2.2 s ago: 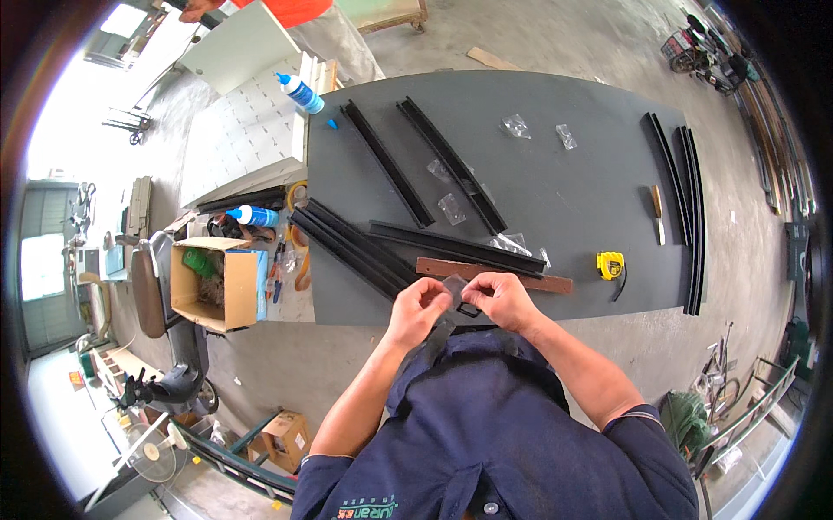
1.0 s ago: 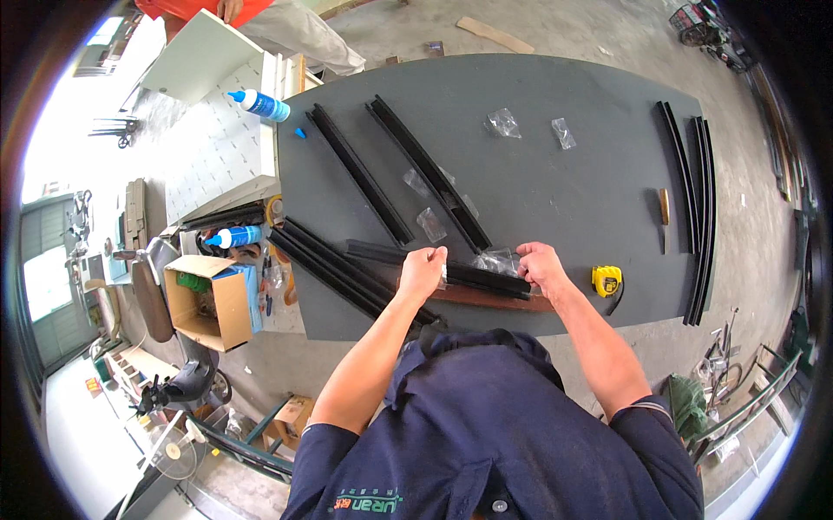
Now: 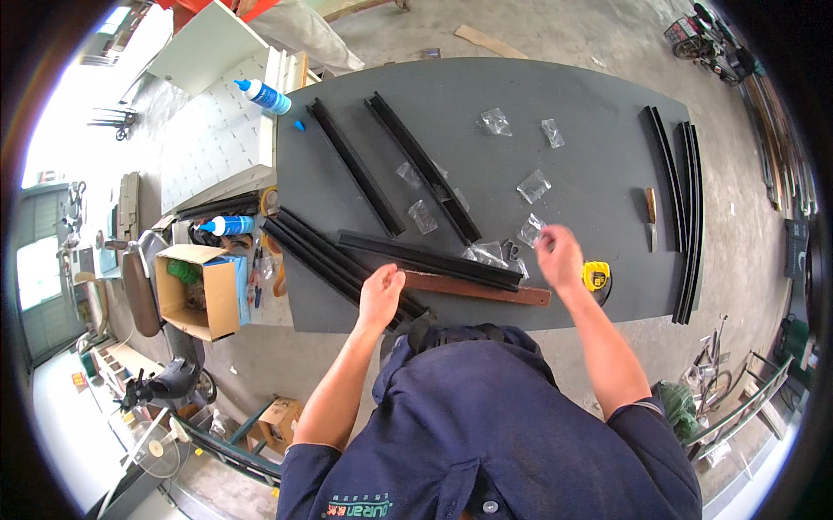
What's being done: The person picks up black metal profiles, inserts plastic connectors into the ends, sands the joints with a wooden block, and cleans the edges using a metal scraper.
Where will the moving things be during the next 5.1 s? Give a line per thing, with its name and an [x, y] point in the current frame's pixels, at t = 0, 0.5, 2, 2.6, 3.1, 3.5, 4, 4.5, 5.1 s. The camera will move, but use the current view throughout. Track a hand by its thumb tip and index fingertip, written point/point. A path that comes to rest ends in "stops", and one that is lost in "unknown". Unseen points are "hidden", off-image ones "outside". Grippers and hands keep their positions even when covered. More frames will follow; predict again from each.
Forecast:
black metal profile: [429, 260] [422, 278] [366, 390] [384, 412] [385, 411] [359, 364] [381, 398] stops
small plastic end connector: hidden hidden hidden [459, 289] [470, 287] [441, 293] [414, 392] [405, 408] [411, 406]
left hand: [400, 275]/[395, 267] [469, 303]/[486, 274] [322, 356]/[316, 356] [387, 411]/[387, 409] [406, 422]/[389, 393] [367, 369]/[366, 355] [410, 398]/[398, 377] [405, 406]/[390, 383] [411, 405]/[395, 388]
right hand: [536, 244]/[541, 232] [502, 305]/[506, 300] [515, 243]/[508, 243] [464, 293]/[459, 291] [476, 288]/[470, 286] [450, 297]/[440, 294] [442, 385]/[424, 404] [434, 401]/[417, 420] [442, 421]/[420, 425]

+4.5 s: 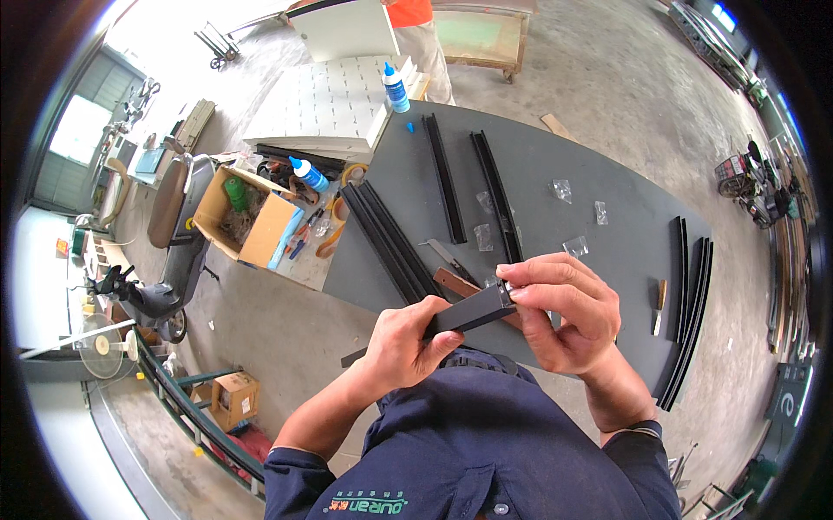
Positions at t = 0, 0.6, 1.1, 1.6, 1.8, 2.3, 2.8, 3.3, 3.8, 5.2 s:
black metal profile: [445, 320] [450, 322] [415, 343] [335, 311] [301, 303] [215, 319] [197, 326] [212, 333] [214, 324] [228, 323]
long brown wooden block: [456, 282] [456, 282] [456, 282] [477, 288] [478, 276] [240, 302] [186, 314] [203, 321] [210, 316] [198, 300]
small plastic end connector: [506, 291] [506, 297] [424, 334] [343, 298] [313, 288] [268, 294] [234, 302] [251, 303] hidden hidden
left hand: [465, 335]/[450, 320] [470, 338]/[450, 329] [406, 353]/[425, 346] [341, 323]/[344, 316] [316, 309]/[310, 305] [271, 312]/[256, 293] [240, 323]/[228, 304] [248, 311]/[233, 294] [251, 296]/[233, 282] [224, 283]/[234, 265]
right hand: [527, 295]/[521, 295] [520, 327]/[514, 309] [493, 309]/[498, 290] [517, 319]/[524, 306] [517, 308]/[519, 302] [393, 349]/[381, 318] [331, 360]/[345, 338] [332, 373]/[340, 358] [334, 372]/[343, 350] [320, 339]/[340, 315]

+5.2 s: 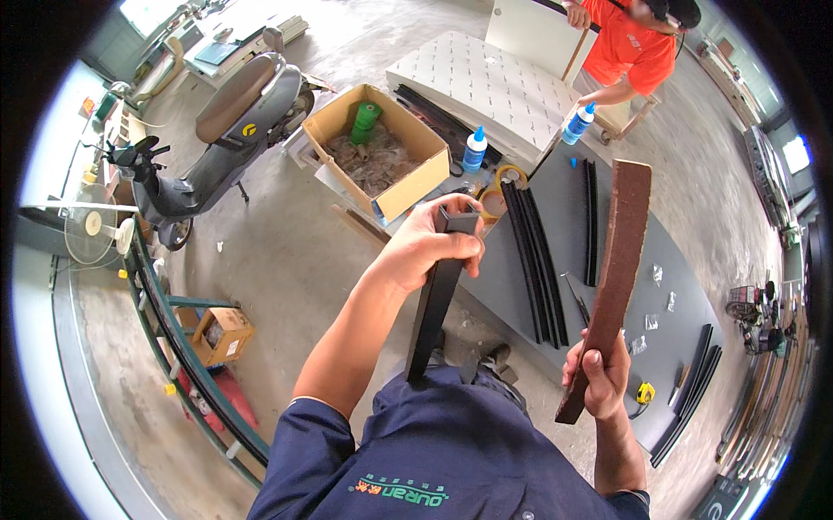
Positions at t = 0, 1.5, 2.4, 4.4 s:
black metal profile: [437, 292] [455, 245] [453, 249] [440, 280]
long brown wooden block: [614, 289] [722, 243] [560, 277] [661, 260]
left hand: [475, 242]/[478, 223] [445, 269]/[429, 278] [444, 277]/[422, 291] [434, 288]/[406, 330]
right hand: [592, 352]/[586, 331] [696, 326]/[681, 292] [598, 351]/[607, 324] [642, 357]/[630, 331]

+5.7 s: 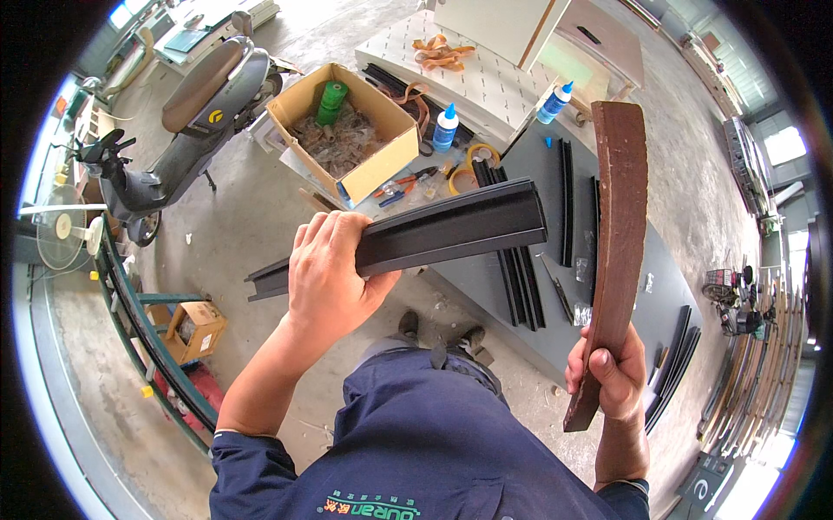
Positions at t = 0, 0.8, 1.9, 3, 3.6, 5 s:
long brown wooden block: [620, 260] [659, 241] [660, 235] [721, 283] [711, 268] [679, 233]
left hand: [386, 256]/[366, 231] [386, 260]/[379, 244] [369, 250]/[360, 240] [378, 255]/[368, 242] [395, 312]/[411, 303] [388, 299]/[434, 327]
right hand: [597, 353]/[587, 326] [614, 348]/[610, 318] [610, 334]/[602, 307] [693, 324]/[671, 281] [672, 321]/[653, 285] [625, 331]/[612, 297]

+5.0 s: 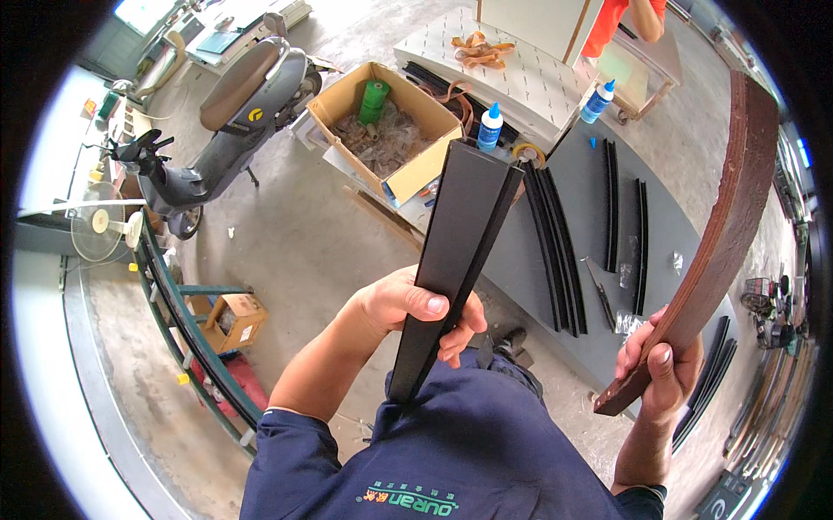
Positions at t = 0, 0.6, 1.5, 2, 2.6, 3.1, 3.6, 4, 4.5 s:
black metal profile: [449, 260] [455, 264] [459, 272] [476, 277] [534, 294] [530, 293] [503, 246] stops
long brown wooden block: [722, 247] [709, 255] [711, 276] [710, 279] [681, 289] [673, 286] [676, 291] [652, 287] [710, 319]
left hand: [433, 305]/[478, 333] [429, 289]/[469, 317] [418, 295]/[458, 329] [445, 298]/[474, 328] [532, 329]/[522, 327] [534, 325]/[520, 321] [505, 260]/[472, 272] [504, 270]/[461, 271] [499, 278]/[466, 273]
right hand: [665, 347]/[655, 310] [661, 346]/[652, 311] [660, 364]/[650, 329] [652, 366]/[646, 331] [644, 349]/[639, 331] [639, 349]/[631, 332] [638, 356]/[632, 336] [611, 368]/[606, 347] [635, 369]/[637, 343]

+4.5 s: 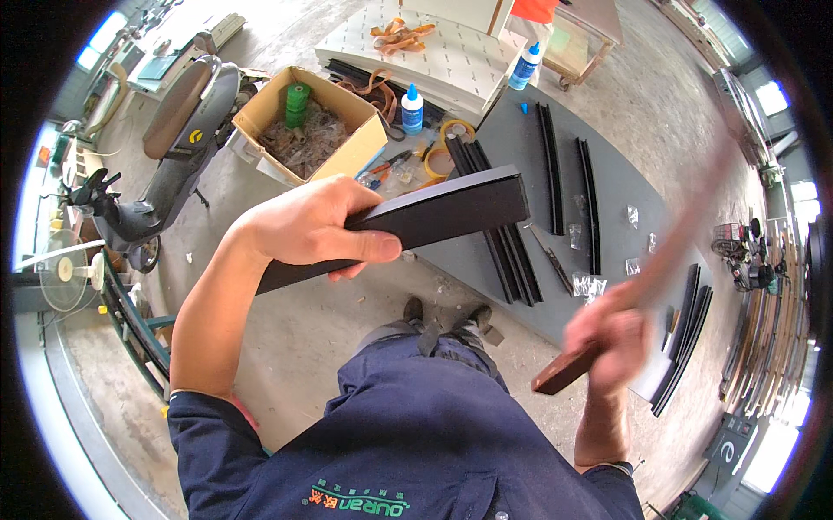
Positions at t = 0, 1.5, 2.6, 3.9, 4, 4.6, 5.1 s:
black metal profile: [404, 224] [390, 272] [618, 242] [737, 233] [740, 235] [596, 173] [553, 211]
long brown wooden block: [657, 266] [593, 249] [644, 307] stops
left hand: [397, 259]/[370, 259] [392, 315]/[376, 307] [594, 242]/[634, 210] [694, 243]/[728, 196] [696, 244]/[735, 200] [600, 201]/[612, 175] [477, 175]/[479, 170]
right hand: [578, 334]/[578, 305] [575, 295]/[574, 287] [631, 287]/[641, 260] [767, 251]/[770, 228] [769, 252]/[773, 229] [691, 247]/[698, 221] [613, 306]/[612, 251]

